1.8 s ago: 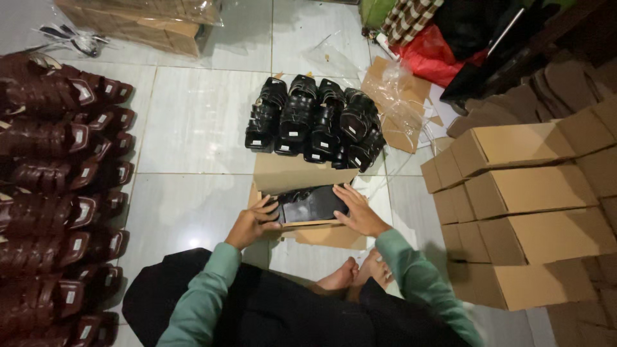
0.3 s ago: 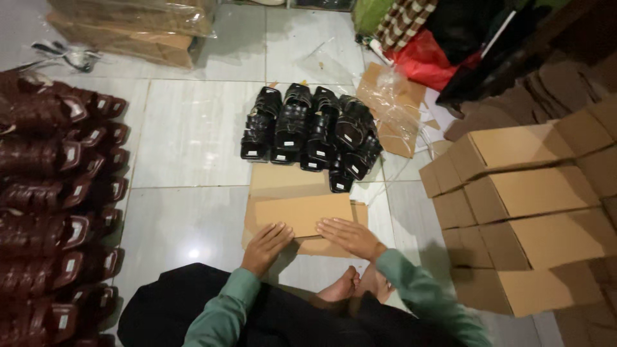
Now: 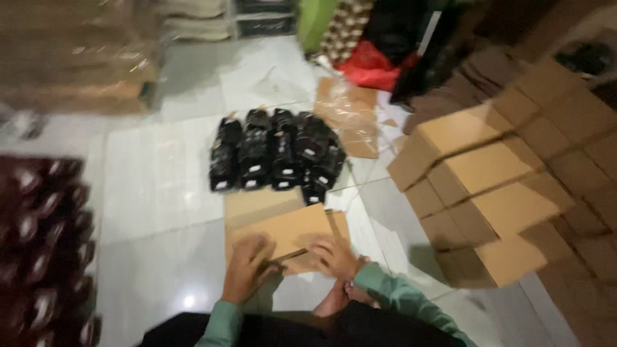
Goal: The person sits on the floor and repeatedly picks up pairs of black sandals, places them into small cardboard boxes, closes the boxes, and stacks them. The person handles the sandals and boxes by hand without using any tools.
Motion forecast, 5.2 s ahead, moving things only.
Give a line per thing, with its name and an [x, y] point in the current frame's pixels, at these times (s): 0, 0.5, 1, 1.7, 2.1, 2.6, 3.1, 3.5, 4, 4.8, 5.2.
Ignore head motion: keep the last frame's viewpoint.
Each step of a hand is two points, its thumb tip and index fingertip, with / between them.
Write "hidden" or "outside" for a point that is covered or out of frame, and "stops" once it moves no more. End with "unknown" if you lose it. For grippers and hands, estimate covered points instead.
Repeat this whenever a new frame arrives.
brown cardboard shoe box: [281, 234] [443, 240] [561, 256] [537, 244] stops
brown cardboard shoe box: [333, 231] [333, 231] [333, 231] [290, 246] [286, 228] [260, 232] [263, 267] [277, 261] [287, 267] [261, 249] [293, 226]
left hand: [274, 267]/[272, 242] [388, 288]/[393, 250] [348, 296]/[373, 285] [253, 278]/[273, 276] [270, 308]/[283, 284] [282, 298]/[286, 280] [308, 308]/[307, 297] [300, 300]/[296, 297] [303, 299]/[293, 278] [261, 261]/[261, 254] [291, 221]/[293, 216]
right hand: [314, 261]/[311, 246] [429, 268]/[430, 257] [572, 285]/[571, 273] [337, 282]/[331, 272] [336, 264]/[323, 264] [313, 267]/[302, 262] [313, 251]/[300, 233] [327, 252]/[315, 236] [338, 277]/[325, 268] [302, 244]/[298, 234] [323, 255]/[319, 241]

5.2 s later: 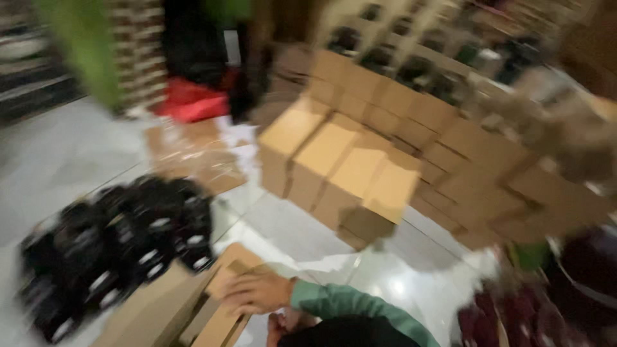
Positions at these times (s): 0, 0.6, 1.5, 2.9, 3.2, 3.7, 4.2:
brown cardboard shoe box: [181, 310] [228, 271] hidden [170, 317] stops
black strappy sandal: [48, 294] hidden hidden [17, 294] [67, 252] [35, 279] outside
black strappy sandal: [40, 262] hidden hidden [18, 270] [66, 234] [26, 266] outside
left hand: [195, 294]/[194, 288] [252, 256]/[247, 247] [267, 258]/[257, 240] [119, 252]/[62, 253] [93, 276]/[31, 289] [75, 291]/[26, 310] [104, 293]/[32, 304]
right hand: [238, 312]/[228, 301] [242, 288]/[237, 279] [231, 281]/[227, 280] [246, 318]/[244, 311] [248, 323]/[249, 317] [251, 313]/[253, 309] [234, 318]/[224, 287]

